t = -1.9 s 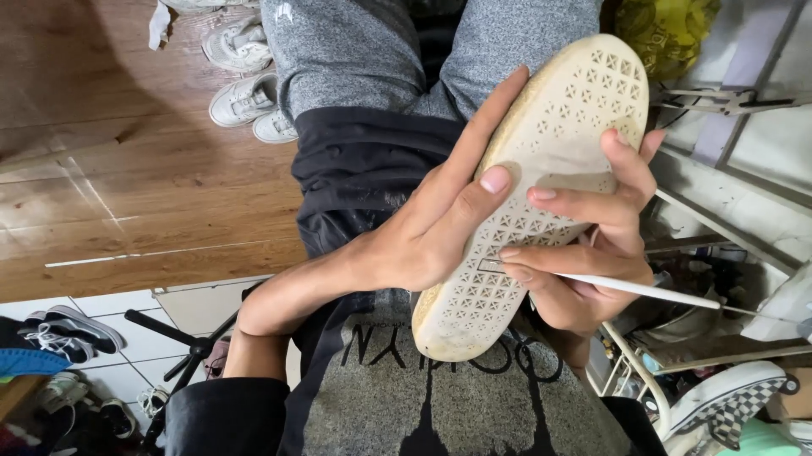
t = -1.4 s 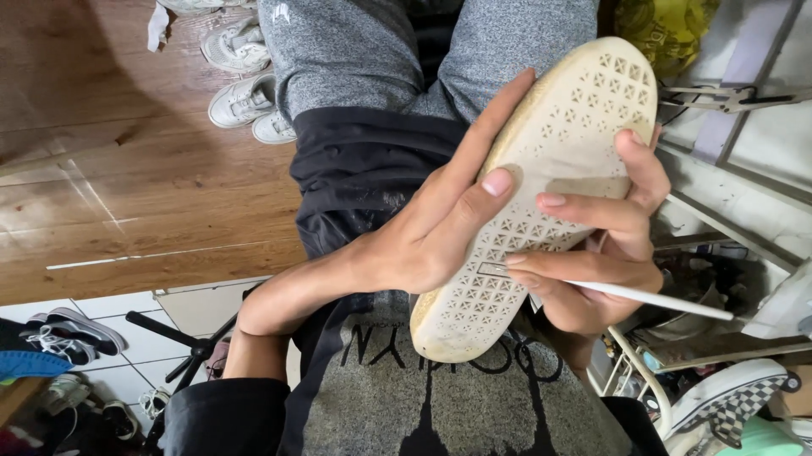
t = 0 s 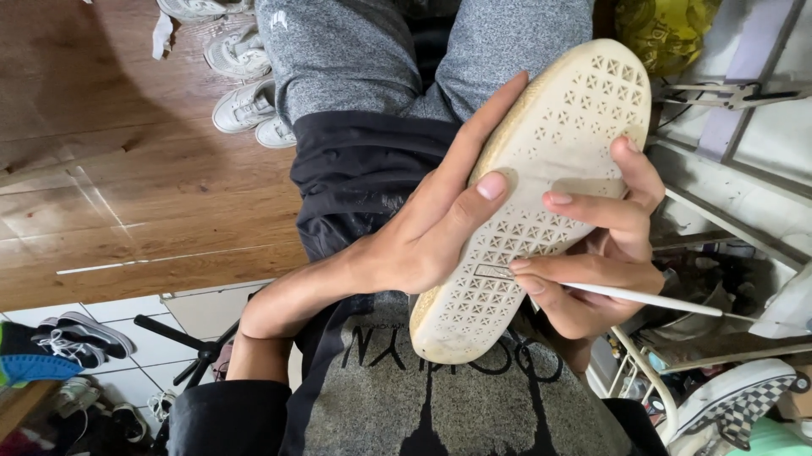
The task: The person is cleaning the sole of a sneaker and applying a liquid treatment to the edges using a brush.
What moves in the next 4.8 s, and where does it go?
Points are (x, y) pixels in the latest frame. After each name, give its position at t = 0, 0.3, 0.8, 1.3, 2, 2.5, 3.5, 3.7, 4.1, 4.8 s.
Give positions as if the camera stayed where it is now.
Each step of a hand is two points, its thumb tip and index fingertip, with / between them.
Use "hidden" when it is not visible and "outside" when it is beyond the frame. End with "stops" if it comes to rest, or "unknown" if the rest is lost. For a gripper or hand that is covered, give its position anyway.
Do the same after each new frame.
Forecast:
white-handled metal pick: (637, 296) (627, 299) (650, 314) (658, 310) (626, 321) (622, 310) (621, 294) (622, 292) (622, 297) (637, 300)
left hand: (500, 179)/(519, 79) (500, 180)/(523, 99) (506, 186)/(527, 104) (496, 180)/(515, 97) (501, 177)/(523, 104) (502, 177)/(524, 103) (500, 177)/(520, 100) (498, 177)/(518, 99) (501, 178)/(524, 102) (496, 174)/(515, 100)
right hand: (528, 268)/(521, 267) (518, 262)/(509, 264) (540, 274)/(535, 272) (549, 277)/(545, 275) (495, 267)/(510, 278) (499, 276)/(500, 282) (509, 273)/(500, 277) (510, 272)/(501, 276) (514, 271)/(503, 277) (514, 274)/(513, 279)

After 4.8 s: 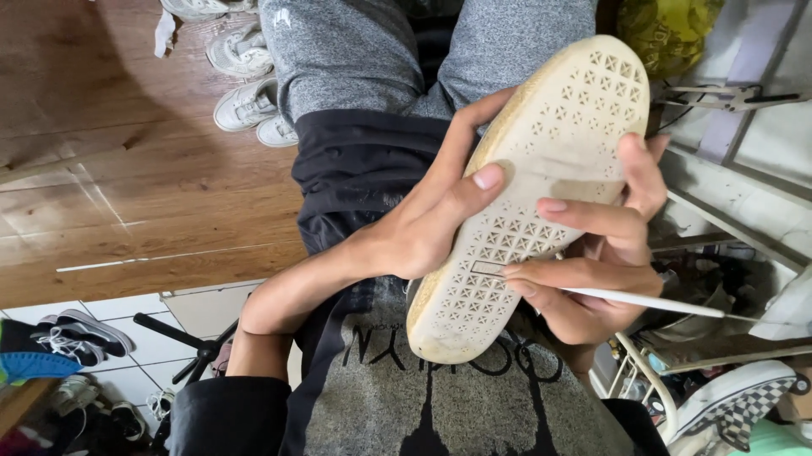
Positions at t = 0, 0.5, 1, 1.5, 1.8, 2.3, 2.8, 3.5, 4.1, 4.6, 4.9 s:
black Puma sneaker with cream sole: (530, 198) (532, 196) (531, 200) (531, 198) (532, 198) (534, 198) (535, 193) (528, 194) (520, 188) (485, 155) (475, 147)
white-handled metal pick: (637, 300) (625, 299) (641, 309) (629, 304) (624, 301) (627, 299) (619, 300) (617, 291) (656, 277) (678, 248) (683, 242)
left hand: (496, 173)/(516, 100) (496, 174)/(522, 100) (495, 172)/(517, 102) (498, 175)/(521, 101) (495, 172)/(521, 100) (501, 171)/(521, 99) (498, 173)/(522, 99) (493, 163)/(514, 96) (479, 149)/(503, 87) (426, 93)/(455, 47) (408, 81)/(440, 34)
right hand: (514, 274)/(513, 278) (508, 266)/(499, 274) (530, 275)/(523, 283) (516, 269)/(509, 276) (515, 269)/(505, 275) (515, 267)/(507, 272) (505, 267)/(495, 271) (504, 251)/(501, 258) (558, 234)/(560, 232) (618, 199)/(637, 195) (622, 175)/(630, 184)

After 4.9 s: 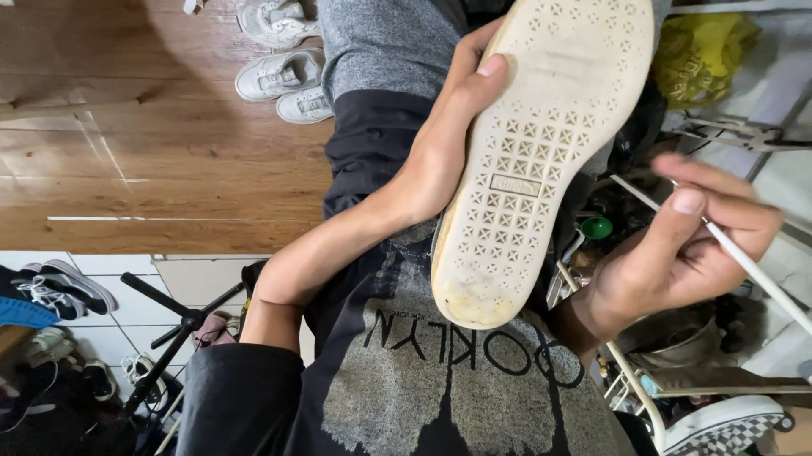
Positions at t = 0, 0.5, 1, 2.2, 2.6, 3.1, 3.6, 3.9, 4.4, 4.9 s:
black Puma sneaker with cream sole: (539, 146) (492, 100) (465, 57) outside outside outside (633, 14) outside (641, 18) (569, 109)
white-handled metal pick: (749, 266) (703, 89) outside hidden hidden hidden hidden hidden hidden hidden
left hand: (495, 68)/(518, 28) (484, 22)/(511, 31) outside outside outside (309, 190)/(306, 160) (323, 272)/(317, 254) (324, 250)/(318, 234) (324, 248)/(321, 243) (338, 56)/(330, 91)
right hand: (695, 193)/(694, 204) (630, 101)/(640, 105) outside outside outside outside (716, 2)/outside outside (751, 7)/outside (683, 36)/outside

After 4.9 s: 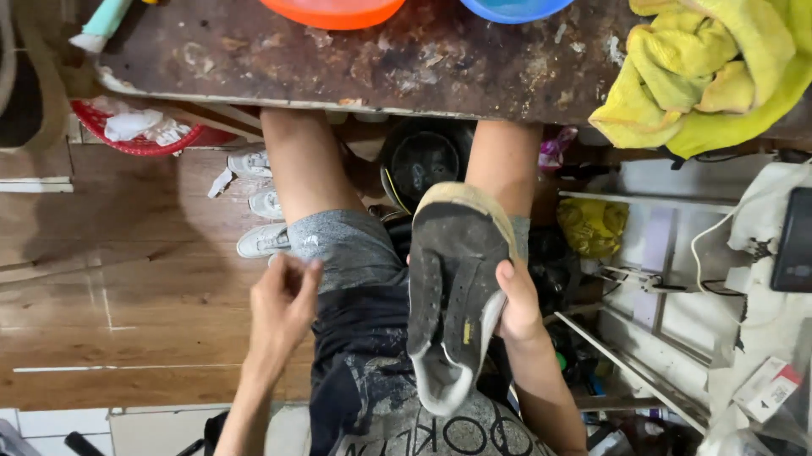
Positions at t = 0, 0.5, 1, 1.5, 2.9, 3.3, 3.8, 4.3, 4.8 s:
black Puma sneaker with cream sole: (457, 294) (472, 314) (476, 299) (464, 254) (481, 281) (482, 268) (427, 243) (423, 242) (421, 238)
crumpled yellow microfiber cloth: (685, 70) (685, 70) (685, 70) (685, 70) (530, 199) (653, 135) (692, 46) stops
left hand: (316, 264)/(310, 282) (456, 239)/(468, 203) (497, 202)/(478, 188) (449, 247)/(475, 193) (466, 223)/(504, 225) (456, 203)/(508, 202) (410, 179)/(436, 163) (414, 177)/(446, 158) (419, 171)/(437, 158)
right hand: (507, 257)/(476, 231) (519, 275)/(494, 255) (506, 259)/(481, 239) (525, 202)/(523, 206) (541, 183)/(537, 210) (663, 125)/(670, 132) outside outside outside

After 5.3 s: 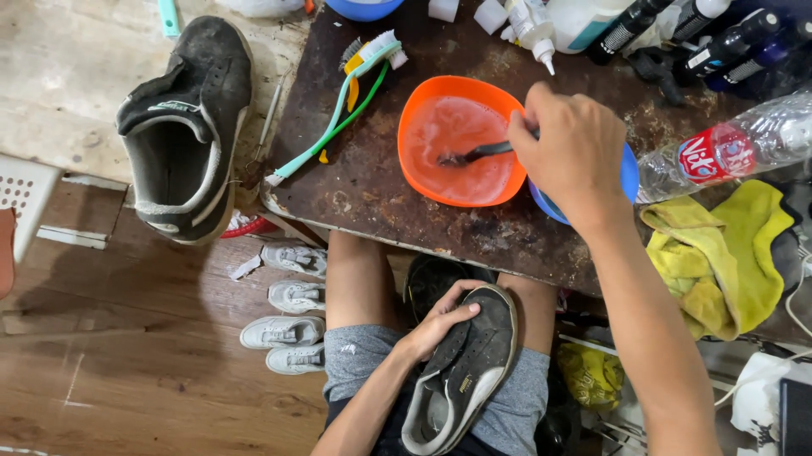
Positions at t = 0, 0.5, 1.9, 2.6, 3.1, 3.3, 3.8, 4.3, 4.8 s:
black Puma sneaker with cream sole: (463, 370) (459, 371) (463, 367) (472, 387) (459, 376) (459, 374) (447, 382) (451, 380) (445, 386)
black toothbrush: (495, 148) (521, 137) (553, 131) hidden hidden hidden (655, 178) (686, 187) (671, 272)
left hand: (478, 307)/(486, 290) (474, 306)/(487, 300) (471, 324)/(482, 305) (479, 345)/(477, 332) (452, 364)/(473, 329) (454, 358)/(474, 325) (454, 369)/(472, 322) (464, 364)/(472, 315) (465, 359)/(465, 328)
right hand: (523, 110)/(539, 133) (561, 96)/(580, 135) (592, 98)/(613, 134) unknown

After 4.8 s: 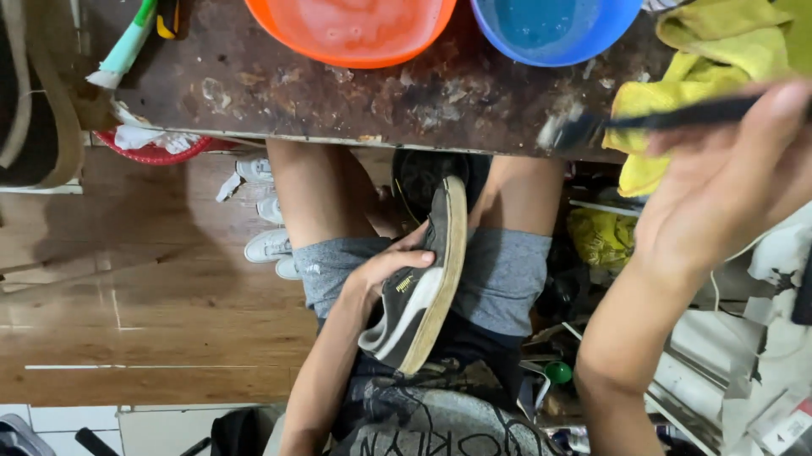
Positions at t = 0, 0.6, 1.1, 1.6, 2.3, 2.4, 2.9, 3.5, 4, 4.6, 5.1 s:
black Puma sneaker with cream sole: (419, 285) (434, 293) (446, 313) stops
black toothbrush: (679, 117) (488, 314) (519, 324) (522, 325) (487, 362) (518, 338) (487, 366) (505, 347) (483, 369) (484, 363) (489, 361)
left hand: (431, 259)/(440, 219) (453, 268)/(460, 234) (472, 291)/(481, 267) (459, 292)/(480, 282) (456, 293)/(476, 281) (458, 293)/(476, 283) (459, 295)/(481, 283) (457, 298)/(454, 259) (459, 297)/(469, 275) (460, 297)/(480, 280) (453, 301)/(470, 273)
right hand: (790, 96)/(739, 107) (466, 323)/(485, 293) (510, 315)/(529, 306) (518, 316)/(527, 320) (472, 359)/(483, 353) (501, 340)/(509, 342) (480, 355)/(491, 351) (494, 343)/(500, 340) (480, 354)/(484, 353) (482, 353)/(486, 349) (491, 345)/(500, 346)

